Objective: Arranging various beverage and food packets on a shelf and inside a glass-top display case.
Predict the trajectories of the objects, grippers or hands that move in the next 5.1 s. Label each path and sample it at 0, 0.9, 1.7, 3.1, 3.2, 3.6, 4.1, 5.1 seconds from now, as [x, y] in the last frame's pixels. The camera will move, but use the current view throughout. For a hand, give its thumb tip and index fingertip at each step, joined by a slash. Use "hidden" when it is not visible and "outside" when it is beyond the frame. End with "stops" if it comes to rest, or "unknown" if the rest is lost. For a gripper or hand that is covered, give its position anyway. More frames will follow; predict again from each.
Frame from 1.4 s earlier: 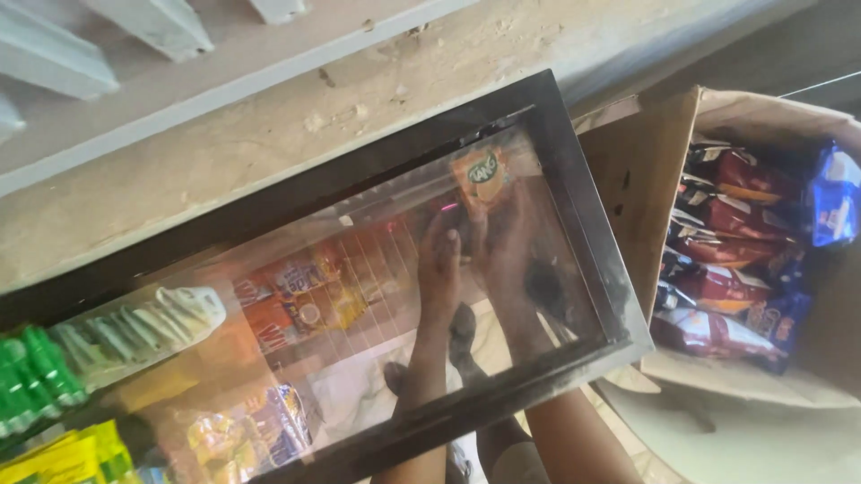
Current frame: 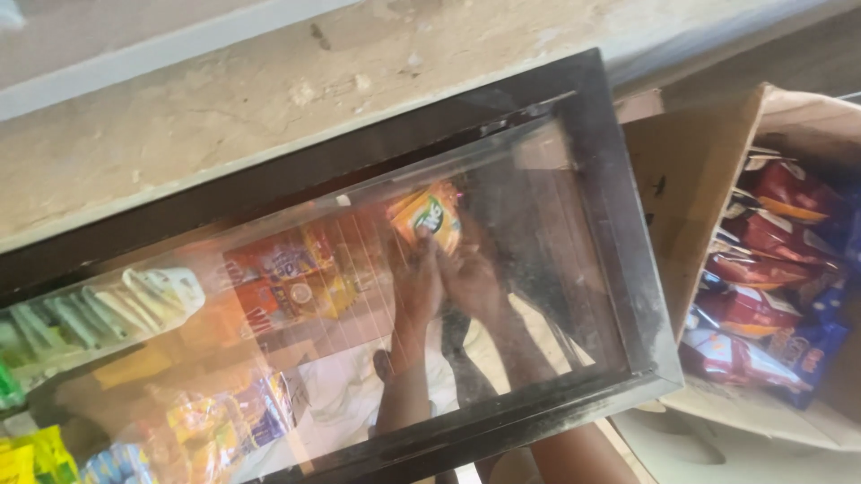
orange Tang sachet: hidden [390, 271] outside hidden hidden hidden hidden [154, 335]
stack of orange Tang sachets: [426, 219] [442, 195] stops
left hand: [423, 233]/[382, 210] [387, 287]/[355, 263] outside unknown
right hand: [437, 247]/[465, 215] [413, 285]/[413, 273] outside unknown

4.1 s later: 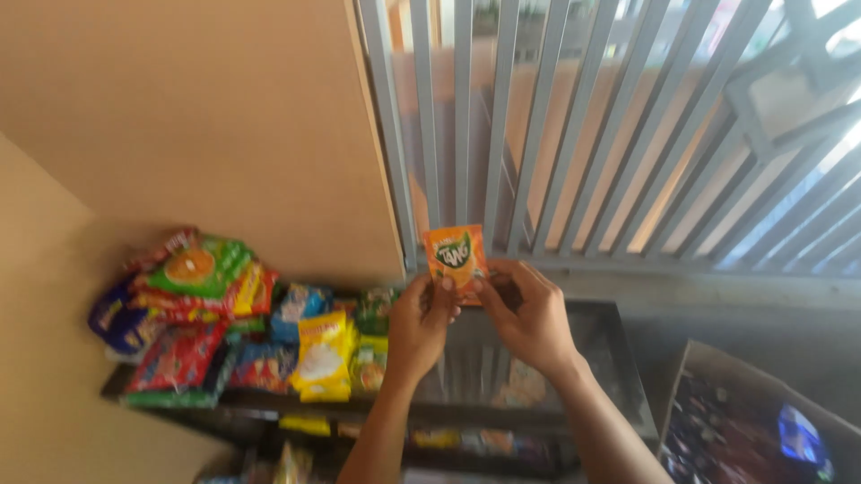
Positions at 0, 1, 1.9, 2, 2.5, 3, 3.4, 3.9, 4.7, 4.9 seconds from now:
orange Tang sachet: [456, 262] [437, 325] [434, 304] [432, 304] stops
orange Tang sachet: [493, 359] [493, 359] [493, 359] [493, 359] [493, 359] [501, 384] [481, 409] [431, 394] [350, 228] [366, 201]
left hand: [450, 282]/[454, 297] [430, 340]/[418, 317] [437, 333]/[425, 310] [439, 332]/[424, 309] [486, 411]/[482, 416] [491, 391]/[482, 378] [474, 418]/[468, 422] [421, 392]/[424, 398] [250, 250]/[283, 249] [248, 254]/[242, 201]
right hand: [480, 287]/[487, 267] [446, 333]/[453, 322] [440, 310]/[442, 300] [443, 315]/[445, 304] [506, 425]/[505, 420] [508, 415]/[504, 406] [496, 430]/[497, 429] [452, 402]/[450, 408] [359, 302]/[367, 260] [373, 278]/[386, 240]

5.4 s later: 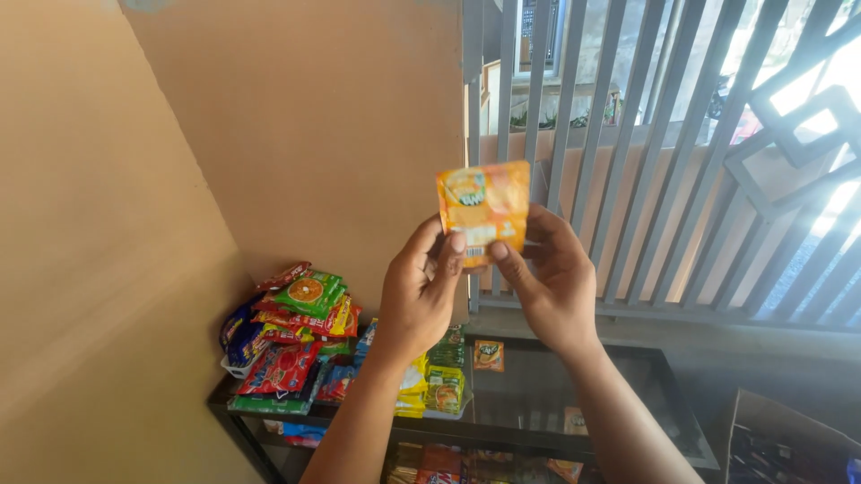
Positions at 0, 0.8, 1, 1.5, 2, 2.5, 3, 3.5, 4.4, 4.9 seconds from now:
orange Tang sachet: [484, 212] [471, 269] [482, 323] [497, 350] [482, 336] stops
orange Tang sachet: [557, 420] [557, 420] [557, 420] [557, 420] [557, 420] [557, 420] [557, 420] [556, 430] [493, 419] [477, 265]
left hand: [456, 236]/[468, 213] [460, 291]/[472, 280] [473, 337]/[481, 335] [491, 362]/[485, 341] [485, 345]/[478, 330] [502, 367]/[501, 358] [536, 448]/[532, 443] [547, 433]/[541, 425] [491, 419]/[493, 415] [451, 263]/[460, 260]
right hand: [498, 249]/[514, 210] [494, 299]/[499, 272] [500, 335]/[504, 312] [507, 360]/[515, 346] [494, 343]/[494, 331] [509, 376]/[509, 371] [566, 469]/[568, 464] [558, 442]/[566, 444] [513, 426]/[511, 427] [500, 290]/[496, 275]

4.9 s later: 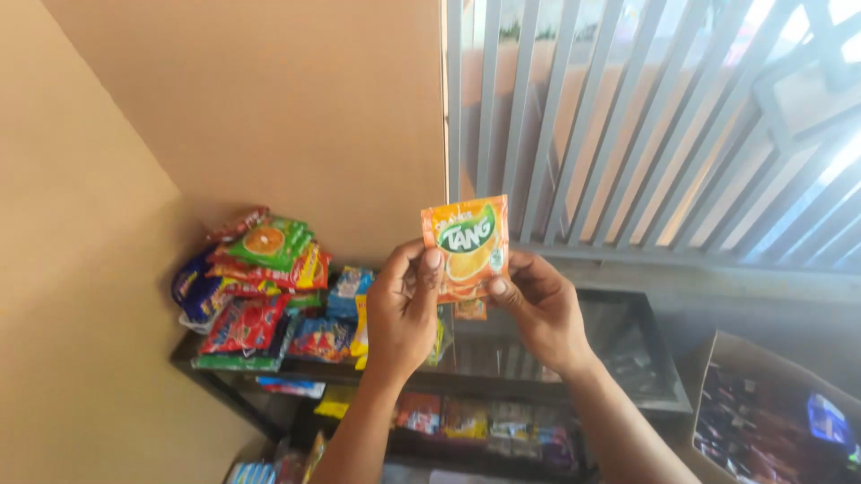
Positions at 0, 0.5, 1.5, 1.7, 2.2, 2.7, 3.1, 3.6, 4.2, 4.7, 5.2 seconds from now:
orange Tang sachet: [467, 247] [480, 174] [500, 166] [479, 199] [474, 252] [470, 295] stops
orange Tang sachet: [556, 362] [556, 362] [556, 362] [556, 362] [556, 362] [556, 362] [556, 362] [556, 362] [541, 358] [524, 364] [507, 424]
left hand: [434, 256]/[445, 247] [453, 207]/[412, 168] [477, 225]/[478, 192] [450, 225]/[471, 221] [464, 261]/[457, 254] [469, 311]/[459, 293] [464, 307]/[457, 295] [522, 402]/[521, 401] [542, 369]/[529, 356] [516, 379]/[511, 382] [497, 405]/[499, 415]
right hand: [497, 283]/[491, 261] [512, 225]/[520, 202] [477, 259]/[487, 215] [492, 245]/[518, 210] [489, 271]/[499, 249] [485, 304]/[487, 290] [481, 310]/[484, 295] [530, 412]/[527, 406] [549, 364]/[548, 356] [538, 379]/[545, 362] [524, 403]/[521, 408]

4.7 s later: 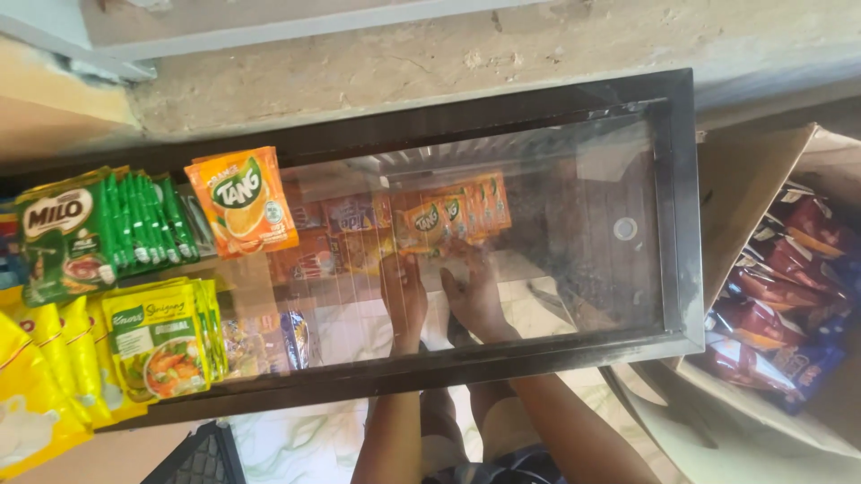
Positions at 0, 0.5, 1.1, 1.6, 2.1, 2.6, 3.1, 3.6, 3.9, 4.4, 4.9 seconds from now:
orange Tang sachet: [424, 223] [396, 348] outside hidden hidden hidden hidden hidden [73, 470] [253, 240] [281, 147]
left hand: [410, 256]/[405, 256] [376, 329]/[384, 332] outside unknown
right hand: [443, 272]/[453, 242] [416, 339]/[413, 335] outside unknown

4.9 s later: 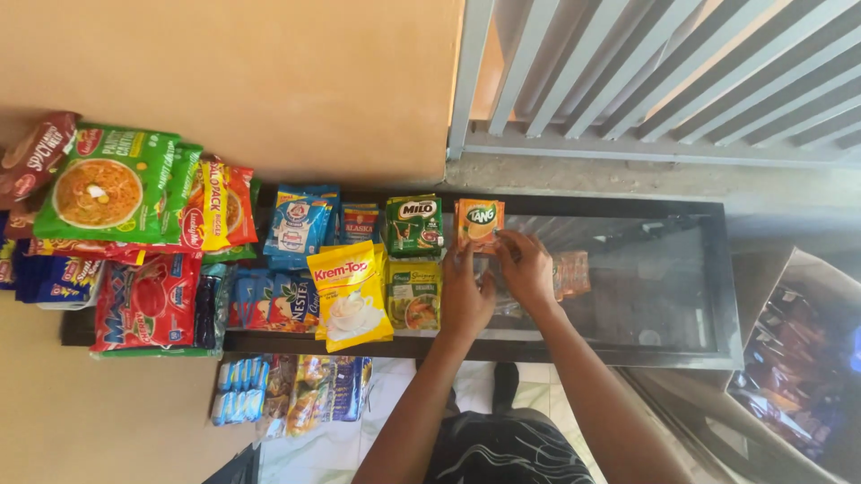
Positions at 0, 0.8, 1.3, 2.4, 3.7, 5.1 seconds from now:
orange Tang sachet: hidden [530, 282] [530, 282] [516, 409] hidden outside
left hand: [488, 272]/[468, 239] [513, 326]/[505, 304] [529, 354]/[525, 347] [501, 401]/[494, 402] unknown
right hand: [499, 244]/[501, 233] [523, 331]/[521, 325] [554, 356]/[555, 343] [535, 428]/[531, 415] outside outside

